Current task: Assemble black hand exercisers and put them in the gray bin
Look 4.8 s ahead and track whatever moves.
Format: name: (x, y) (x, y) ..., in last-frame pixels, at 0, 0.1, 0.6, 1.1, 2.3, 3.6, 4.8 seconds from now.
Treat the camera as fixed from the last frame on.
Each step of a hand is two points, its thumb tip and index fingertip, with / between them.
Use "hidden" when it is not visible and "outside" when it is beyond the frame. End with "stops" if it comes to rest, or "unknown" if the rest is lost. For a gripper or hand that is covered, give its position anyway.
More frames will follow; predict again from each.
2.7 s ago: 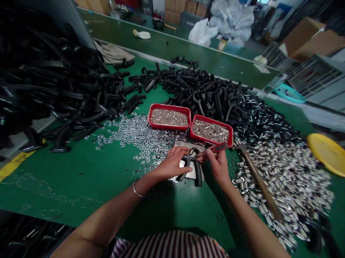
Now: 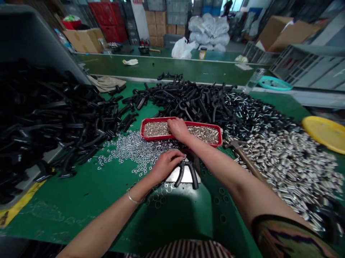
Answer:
wooden-handled claw hammer: (248, 163) (248, 163) (248, 163) (248, 163) (248, 163) hidden (210, 174)
left hand: (183, 158)/(185, 158) (184, 158)/(185, 158) (186, 163)/(186, 162) (181, 156)/(185, 152) (159, 127)/(160, 126) (170, 156)/(171, 155) (182, 149)/(184, 150)
right hand: (170, 125)/(170, 126) (170, 126)/(170, 126) (172, 125)/(170, 126) (193, 143)/(194, 143) (186, 165)/(186, 165) unknown

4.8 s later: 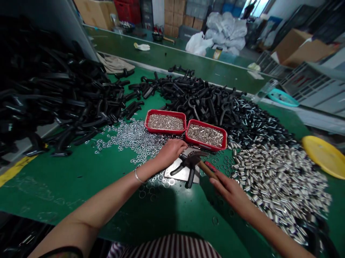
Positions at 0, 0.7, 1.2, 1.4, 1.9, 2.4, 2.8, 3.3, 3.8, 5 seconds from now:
black hand exerciser: (186, 166) (189, 163) (191, 164) (193, 163) (192, 165) (187, 165) (101, 163) (98, 164) stops
wooden-handled claw hammer: (212, 176) (220, 176) (222, 177) (226, 171) (216, 165) (225, 177) (252, 183) (252, 196) stops
left hand: (187, 147)/(188, 148) (197, 149)/(196, 150) (198, 153)/(195, 153) (196, 158)/(195, 154) (191, 162)/(190, 163) (182, 166)/(179, 164) (92, 171)/(92, 164) (131, 165)/(135, 163) (183, 166)/(184, 165) (187, 161)/(189, 159)
right hand: (212, 179)/(211, 181) (220, 177)/(218, 184) (222, 178)/(218, 182) (228, 174)/(224, 175) (219, 169)/(219, 173) (228, 184)/(225, 181) (243, 180)/(238, 171) (196, 151)/(199, 148) (198, 149)/(197, 145) (194, 149)/(193, 146)

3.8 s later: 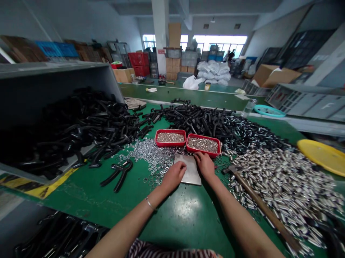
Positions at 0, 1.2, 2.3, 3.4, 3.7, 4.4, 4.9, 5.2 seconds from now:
black T-shaped exerciser handle: hidden hidden hidden (113, 144) (121, 140) (182, 164) (177, 154) (185, 157)
silver spring with screw: hidden hidden (195, 156) (193, 148) (198, 150) (191, 155) (174, 141) (184, 146)
left hand: (185, 168)/(186, 167) (188, 165)/(190, 164) (194, 155)/(194, 154) (120, 148)/(122, 145) (120, 144)/(121, 140) (188, 162)/(188, 157) (180, 143)/(181, 146) (189, 148)/(189, 152)
right hand: (196, 155)/(196, 153) (193, 155)/(192, 153) (198, 148)/(198, 153) (194, 148)/(194, 146) (197, 149)/(198, 149) (191, 154)/(192, 153) (204, 175)/(204, 177) (205, 165)/(204, 166)

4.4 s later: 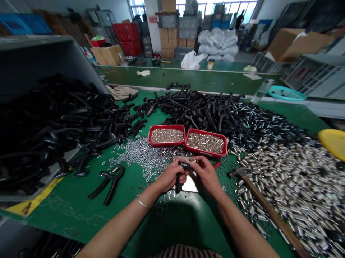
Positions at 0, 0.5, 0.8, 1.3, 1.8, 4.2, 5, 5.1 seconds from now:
black T-shaped exerciser handle: (180, 176) (173, 163) (184, 166) (187, 170) (186, 171) (183, 173) (190, 185) (191, 187)
silver spring with screw: (190, 163) (169, 146) (182, 152) (184, 154) (182, 155) (180, 164) (185, 168) (188, 172)
left hand: (186, 173)/(188, 164) (176, 149)/(177, 151) (188, 155)/(189, 158) (187, 157)/(189, 158) (185, 155)/(187, 159) (188, 165)/(188, 162) (191, 171)/(192, 174) (193, 174)/(193, 176)
right hand: (191, 162)/(192, 160) (206, 183)/(207, 185) (208, 174)/(207, 174) (192, 165)/(192, 166) (209, 166)/(206, 159) (191, 167)/(186, 184) (196, 187)/(196, 182) (198, 184)/(198, 187)

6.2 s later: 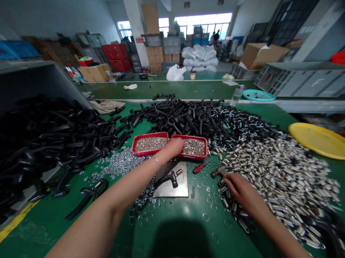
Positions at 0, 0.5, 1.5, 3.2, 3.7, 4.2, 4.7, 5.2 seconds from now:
wooden-handled claw hammer: (241, 198) (243, 197) (219, 204) (195, 186) stops
black T-shaped exerciser handle: (168, 178) (168, 178) (171, 177) (173, 185) (174, 183) (176, 193) (182, 188) (183, 185)
black hooked exerciser handle: hidden hidden hidden (122, 139) (109, 134) (163, 187) (171, 184) (178, 180)
silver spring with screw: (180, 172) (180, 172) (179, 172) (181, 164) (182, 163) (177, 164) (183, 161) (181, 159)
left hand: (182, 146)/(183, 148) (182, 143)/(183, 144) (173, 168)/(169, 172) (116, 144)/(121, 139) (107, 137)/(104, 131) (163, 166)/(162, 168) unknown
right hand: (225, 181)/(223, 181) (228, 177)/(230, 178) (204, 178)/(202, 183) (177, 165)/(175, 169) (176, 165)/(176, 168) (173, 170)/(176, 175) (180, 164)/(182, 170) (177, 161)/(180, 166)

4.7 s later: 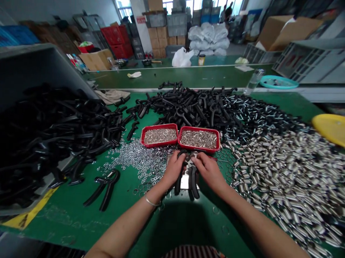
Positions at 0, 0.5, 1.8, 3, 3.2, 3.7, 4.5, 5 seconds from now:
black T-shaped exerciser handle: (194, 181) (194, 178) (182, 181) (181, 182) (182, 183) (187, 176) stops
black hooked exerciser handle: (181, 176) (188, 173) (172, 174) (178, 164) (183, 164) (178, 164) stops
silver spring with screw: (194, 155) (192, 152) (182, 166) (183, 166) (185, 166) stops
right hand: (193, 158)/(195, 164) (189, 155)/(193, 160) (196, 136)/(197, 136) (186, 157)/(187, 159) (184, 157)/(184, 159) (183, 162)/(183, 162) (210, 179)/(204, 167) (210, 182)/(206, 172)

